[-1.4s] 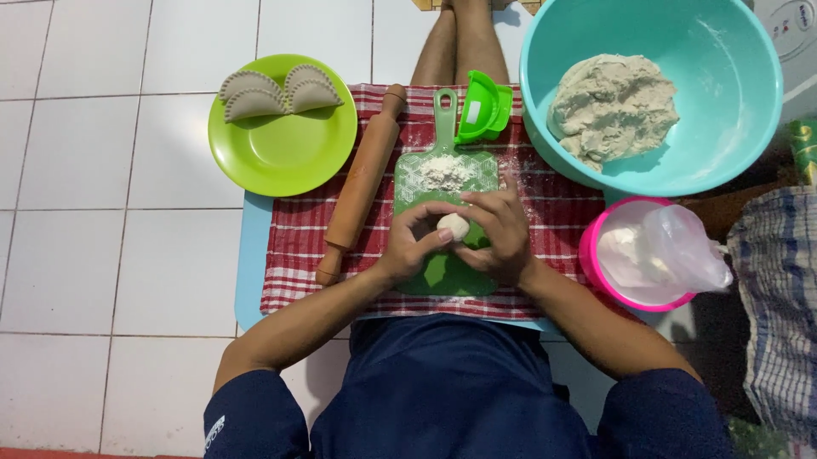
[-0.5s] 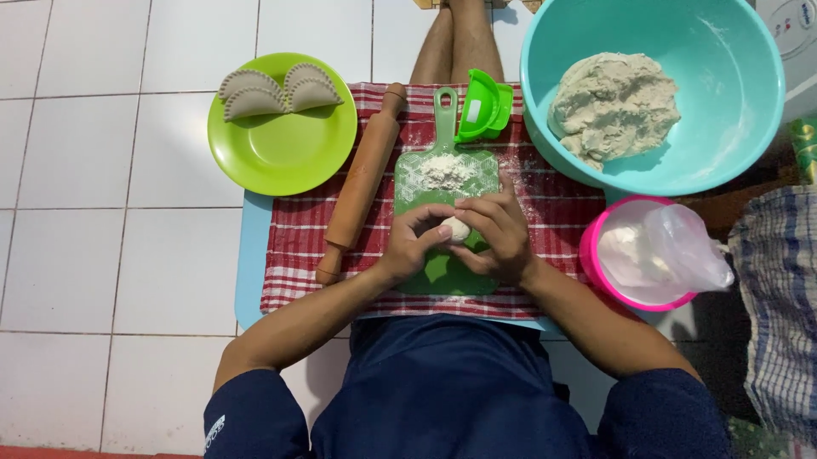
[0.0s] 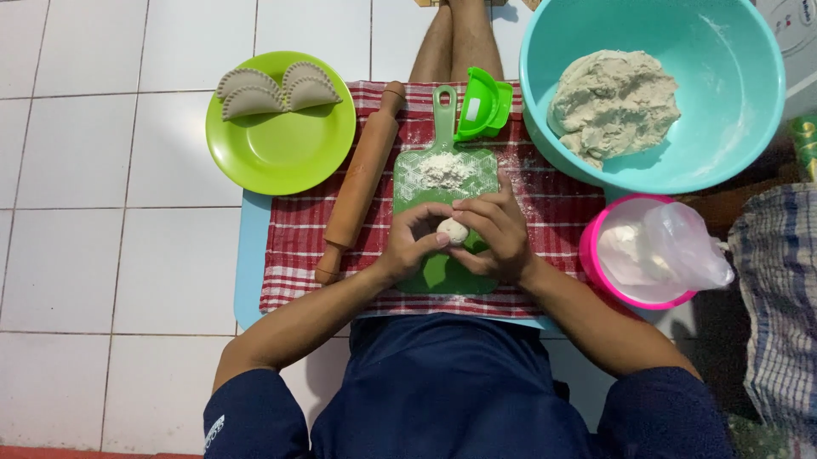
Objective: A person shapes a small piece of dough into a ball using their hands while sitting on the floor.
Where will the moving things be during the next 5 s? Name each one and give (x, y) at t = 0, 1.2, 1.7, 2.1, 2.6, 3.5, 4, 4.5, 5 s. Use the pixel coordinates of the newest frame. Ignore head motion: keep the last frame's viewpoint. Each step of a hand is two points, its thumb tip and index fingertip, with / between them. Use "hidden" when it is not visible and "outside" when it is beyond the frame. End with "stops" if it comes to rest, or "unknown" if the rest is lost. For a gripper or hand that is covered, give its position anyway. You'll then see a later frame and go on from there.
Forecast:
left hand: (447, 233)/(454, 209) (447, 232)/(455, 208) (456, 238)/(458, 213) (457, 231)/(464, 222) (459, 237)/(469, 220) (458, 235)/(460, 234) (458, 230)/(458, 233) (458, 229)/(459, 231) (457, 229)/(459, 226)

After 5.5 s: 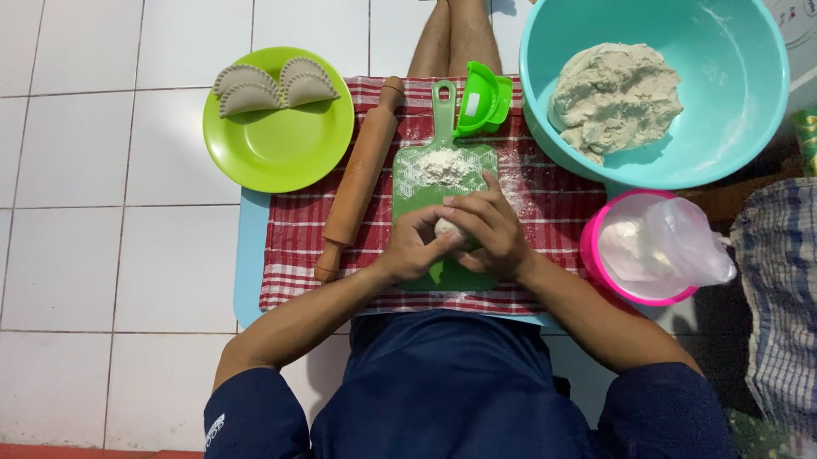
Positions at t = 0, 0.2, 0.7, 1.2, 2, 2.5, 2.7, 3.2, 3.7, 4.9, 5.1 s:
left hand: (457, 235)/(462, 218) (461, 244)/(461, 226) (454, 234)/(460, 214) (454, 231)/(456, 211) (455, 238)/(457, 206) (451, 235)/(450, 214) (452, 235)/(451, 211) (450, 227)/(453, 201) (456, 237)/(448, 202) (451, 234)/(456, 195) (457, 240)/(458, 221)
right hand: (439, 234)/(441, 208) (445, 234)/(440, 215) (439, 234)/(446, 211) (442, 232)/(446, 212) (431, 244)/(441, 213) (440, 231)/(444, 212) (447, 236)/(449, 211) (450, 230)/(458, 210) (446, 230)/(451, 216) (442, 232)/(445, 213) (438, 235)/(441, 218)

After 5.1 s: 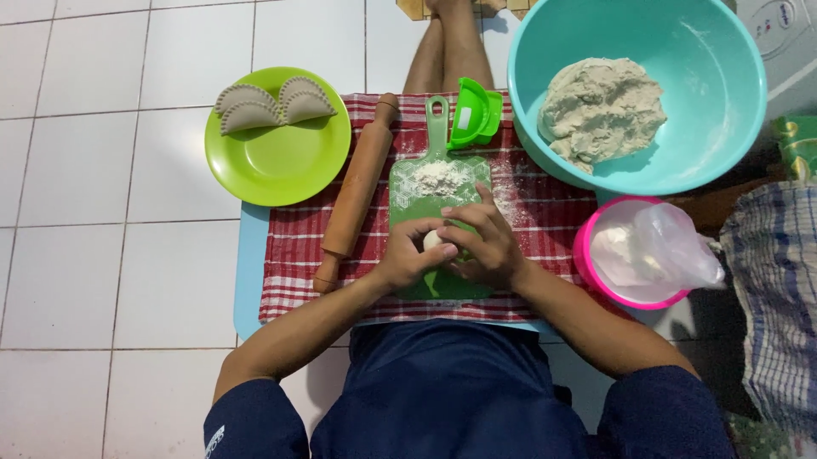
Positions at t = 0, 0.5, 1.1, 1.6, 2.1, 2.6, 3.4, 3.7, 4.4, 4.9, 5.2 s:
small white dough ball: (435, 242) (431, 244) (423, 243) (420, 247) (419, 244) (419, 236) (438, 240) stops
left hand: (453, 248)/(454, 229) (459, 259)/(451, 234) (454, 253)/(444, 238) (454, 259)/(433, 257) (447, 239)/(434, 254) (439, 226)/(441, 233) (442, 232)/(450, 212) (440, 233)/(450, 214) stops

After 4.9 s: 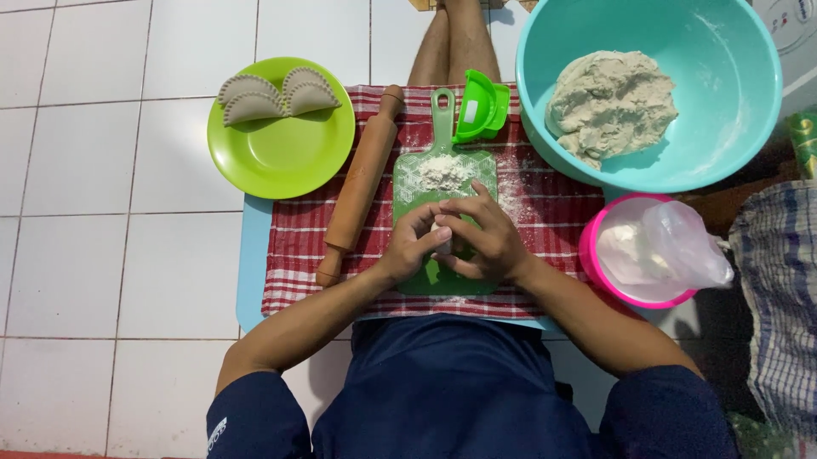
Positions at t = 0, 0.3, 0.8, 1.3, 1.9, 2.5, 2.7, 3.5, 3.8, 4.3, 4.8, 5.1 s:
left hand: (448, 231)/(455, 214) (449, 232)/(457, 215) (450, 234)/(456, 216) (454, 235)/(456, 217) (462, 249)/(458, 210) (454, 237)/(453, 201) (461, 242)/(456, 202) (454, 238)/(454, 226) (455, 237)/(455, 227) stops

